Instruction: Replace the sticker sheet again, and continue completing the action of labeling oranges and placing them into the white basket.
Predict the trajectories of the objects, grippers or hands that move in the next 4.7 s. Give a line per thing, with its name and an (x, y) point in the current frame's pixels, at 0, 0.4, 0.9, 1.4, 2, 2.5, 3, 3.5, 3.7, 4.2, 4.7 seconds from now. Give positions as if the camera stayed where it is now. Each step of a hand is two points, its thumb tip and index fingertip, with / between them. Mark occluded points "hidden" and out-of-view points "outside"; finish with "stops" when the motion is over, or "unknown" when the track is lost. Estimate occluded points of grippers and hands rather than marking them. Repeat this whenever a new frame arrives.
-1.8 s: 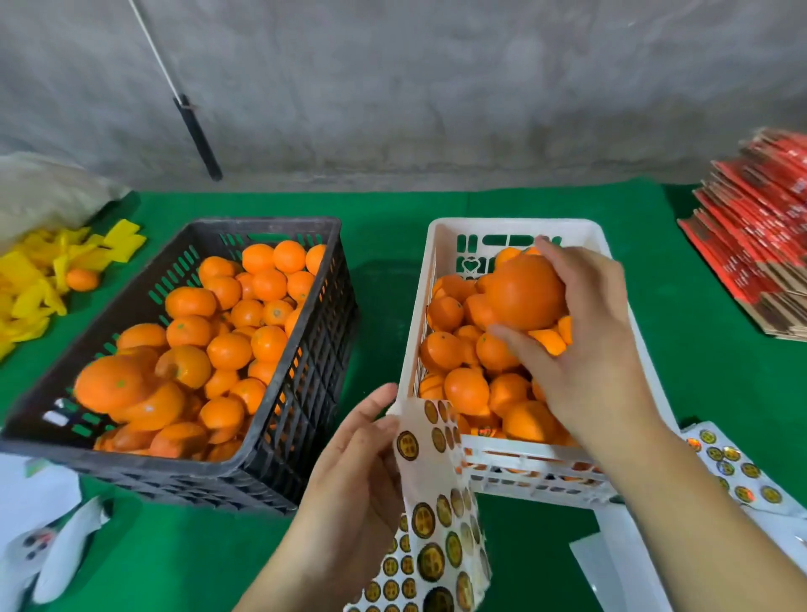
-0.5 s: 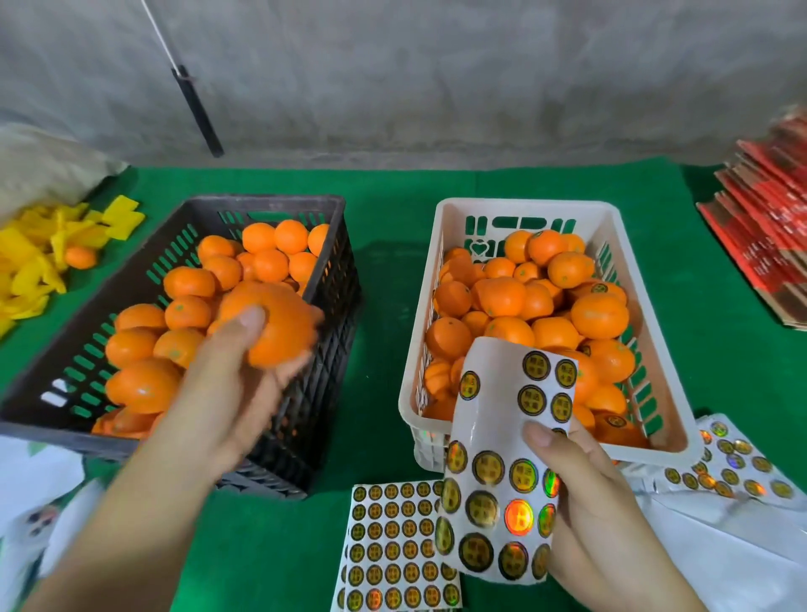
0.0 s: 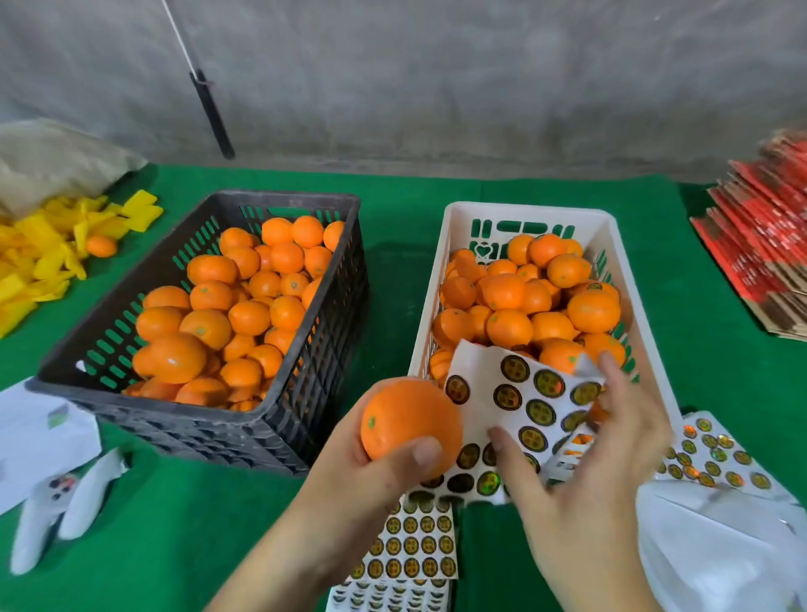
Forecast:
holographic sticker sheet: (511, 416) (502, 432) (459, 497) (429, 505) outside (306, 594) (347, 444) (342, 396) (345, 407) (308, 439) (295, 594)
orange: (411, 427) (432, 476) (411, 526) (367, 533) (310, 516) (317, 429) (416, 372) stops
orange: (177, 357) (177, 357) (177, 357) (177, 357) (177, 357) (177, 357) (177, 357) (184, 334) (177, 365) (225, 445) (228, 502)
left hand: (448, 455)/(435, 391) (475, 538)/(433, 389) outside/(414, 433) outside/(384, 439) (305, 584)/(335, 453) (298, 552)/(374, 429) (285, 402)/(297, 359) (206, 364)/(184, 317) (167, 368)/(221, 335) (232, 479)/(265, 352) (245, 552)/(281, 376)
right hand: (493, 422)/(583, 356) (494, 459)/(471, 416) (475, 503)/(460, 463) (461, 505)/(446, 473) outside/(300, 479) (230, 515)/(330, 379) (364, 384)/(382, 360) (362, 415)/(369, 377) (373, 432)/(378, 385) (390, 431)/(407, 368) (292, 478)/(287, 455)

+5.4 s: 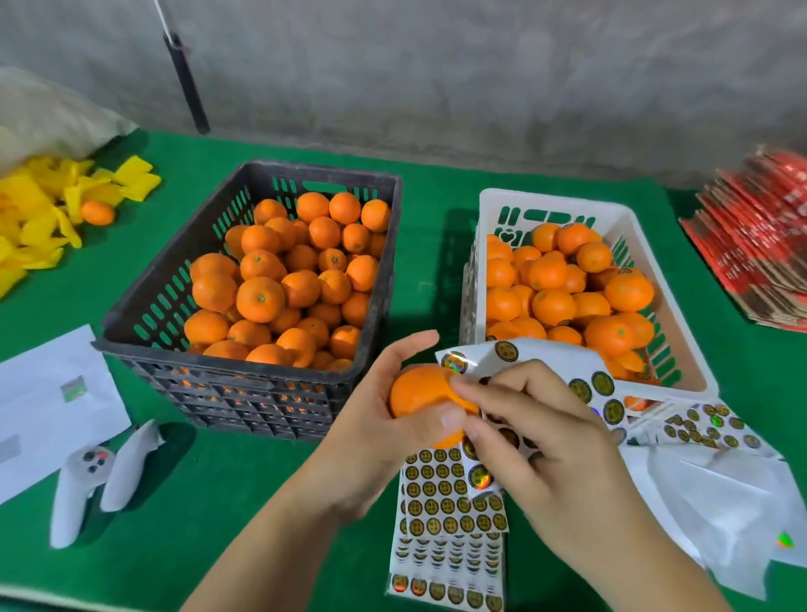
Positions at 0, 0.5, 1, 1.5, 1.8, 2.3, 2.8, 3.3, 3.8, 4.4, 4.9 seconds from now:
holographic sticker sheet: (536, 391) (543, 349) (456, 402) (457, 395) (459, 352) (473, 391) (482, 418) (519, 436) (530, 414) (497, 416) (460, 387)
orange: (431, 403) (440, 391) (531, 282) hidden hidden hidden hidden hidden hidden hidden hidden
orange: (260, 299) (260, 299) (260, 299) (260, 299) (260, 299) (271, 291) (380, 351) (455, 426) (468, 421) (465, 447) (565, 335)
left hand: (469, 414)/(443, 335) (448, 363)/(463, 346) (406, 364)/(414, 385) (416, 331)/(420, 351) (340, 281)/(346, 261) (301, 308)/(281, 286) (369, 308)/(429, 328) (492, 432)/(462, 339) (506, 428)/(476, 334) (459, 408)/(474, 421) (435, 375)/(455, 355)
right hand: (467, 422)/(456, 375) (427, 446)/(455, 355) (514, 321)/(556, 248) (460, 391)/(452, 383) (492, 358)/(474, 334) (512, 393)/(496, 359) (533, 405)/(511, 367) (514, 393)/(515, 356) (560, 384)/(560, 370) (463, 502)/(470, 402) (537, 380)/(563, 343)

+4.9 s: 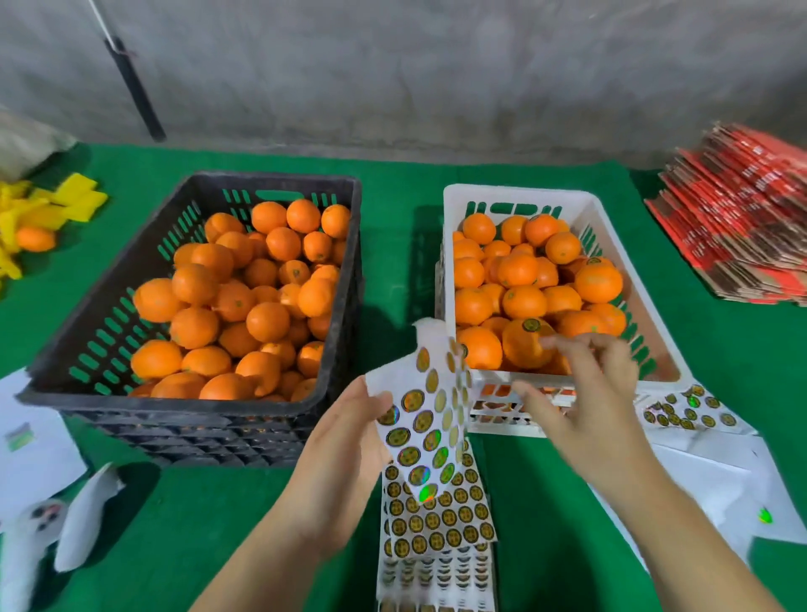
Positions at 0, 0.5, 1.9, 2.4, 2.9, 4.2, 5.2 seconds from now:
holographic sticker sheet: (425, 410) (476, 419) (520, 440) (522, 467) (520, 430) (477, 385) (532, 369)
orange: hidden (318, 303) hidden hidden (454, 472) (574, 252) (574, 252)
left hand: (396, 401)/(418, 374) (315, 308)/(328, 273) unknown
right hand: (507, 391)/(532, 348) (511, 409)/(502, 383) (510, 425)/(501, 409) (527, 443)/(518, 441) (566, 433)/(555, 415) (505, 391)/(492, 356) (560, 368)/(555, 343)

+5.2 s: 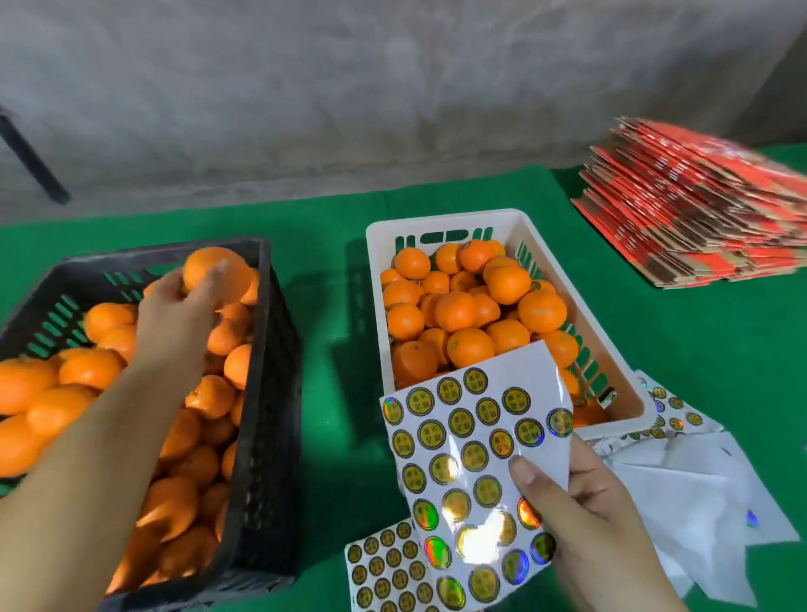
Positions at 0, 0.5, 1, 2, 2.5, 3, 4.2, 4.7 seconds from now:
holographic sticker sheet: (479, 473) outside outside outside (401, 490) (474, 417) hidden hidden
orange: (216, 275) outside outside (448, 610) (454, 604) (560, 522) hidden hidden
left hand: (224, 270)/(220, 279) outside/(429, 567) outside/(486, 547) outside/(453, 477) (439, 548)/(443, 478) (403, 496)/(421, 454) unknown
right hand: (510, 481)/(503, 422) (553, 560)/(600, 484) (581, 611)/(593, 564) outside outside/(454, 536) (557, 564)/(596, 458) unknown

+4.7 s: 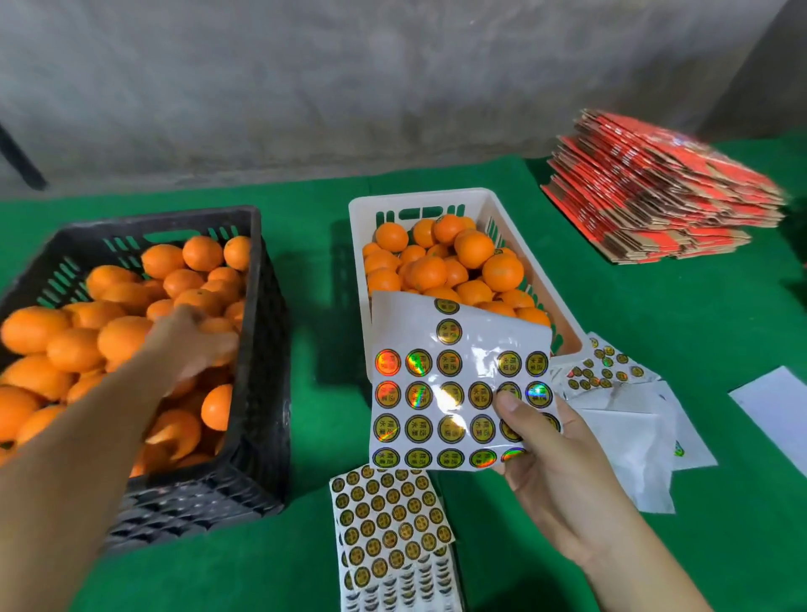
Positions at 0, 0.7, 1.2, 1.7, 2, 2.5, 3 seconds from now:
holographic sticker sheet: hidden (458, 419) (427, 525) (426, 529) (420, 529) (416, 533) (472, 494)
orange: hidden (375, 422) (388, 470) (389, 479) (385, 474) (389, 461) (394, 458)

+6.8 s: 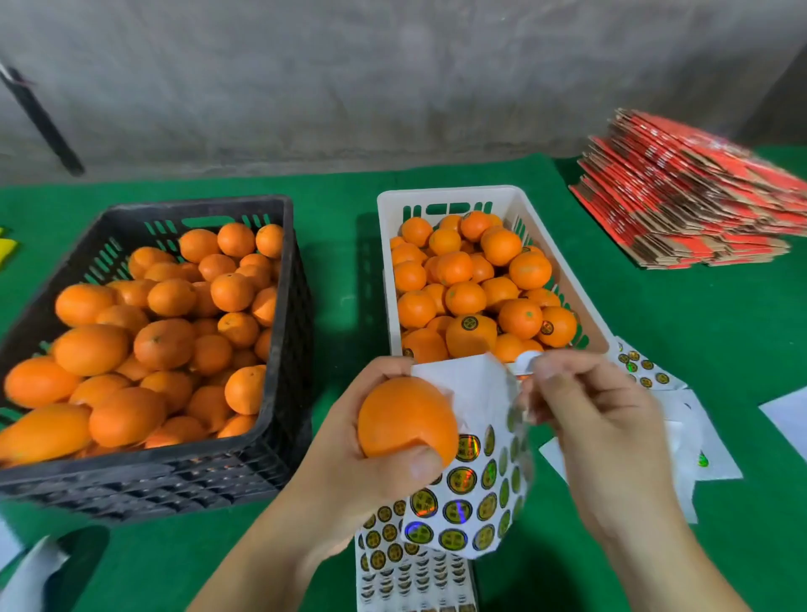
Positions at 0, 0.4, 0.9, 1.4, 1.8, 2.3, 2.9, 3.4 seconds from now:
holographic sticker sheet: (469, 454) (463, 461) (462, 374) (423, 423) (434, 371) (429, 379) (432, 387) (477, 519)
orange: (407, 424) (428, 415) (445, 433) hidden hidden hidden hidden hidden
orange: (248, 389) (248, 389) (248, 389) (248, 389) (248, 389) (241, 385) (324, 388) (378, 455)
left hand: (434, 464)/(425, 367) (474, 424)/(454, 355) (400, 377)/(433, 379) (345, 340)/(367, 350) (266, 354)/(298, 323) (259, 416)/(261, 371) (378, 409)/(368, 362) (443, 496)/(409, 373)
right hand: (538, 368)/(529, 374) (458, 442)/(448, 383) (432, 487)/(454, 385) (474, 385)/(440, 385) (484, 386)/(467, 359) (481, 394)/(466, 366) (498, 393)/(517, 357) (450, 427)/(431, 400)

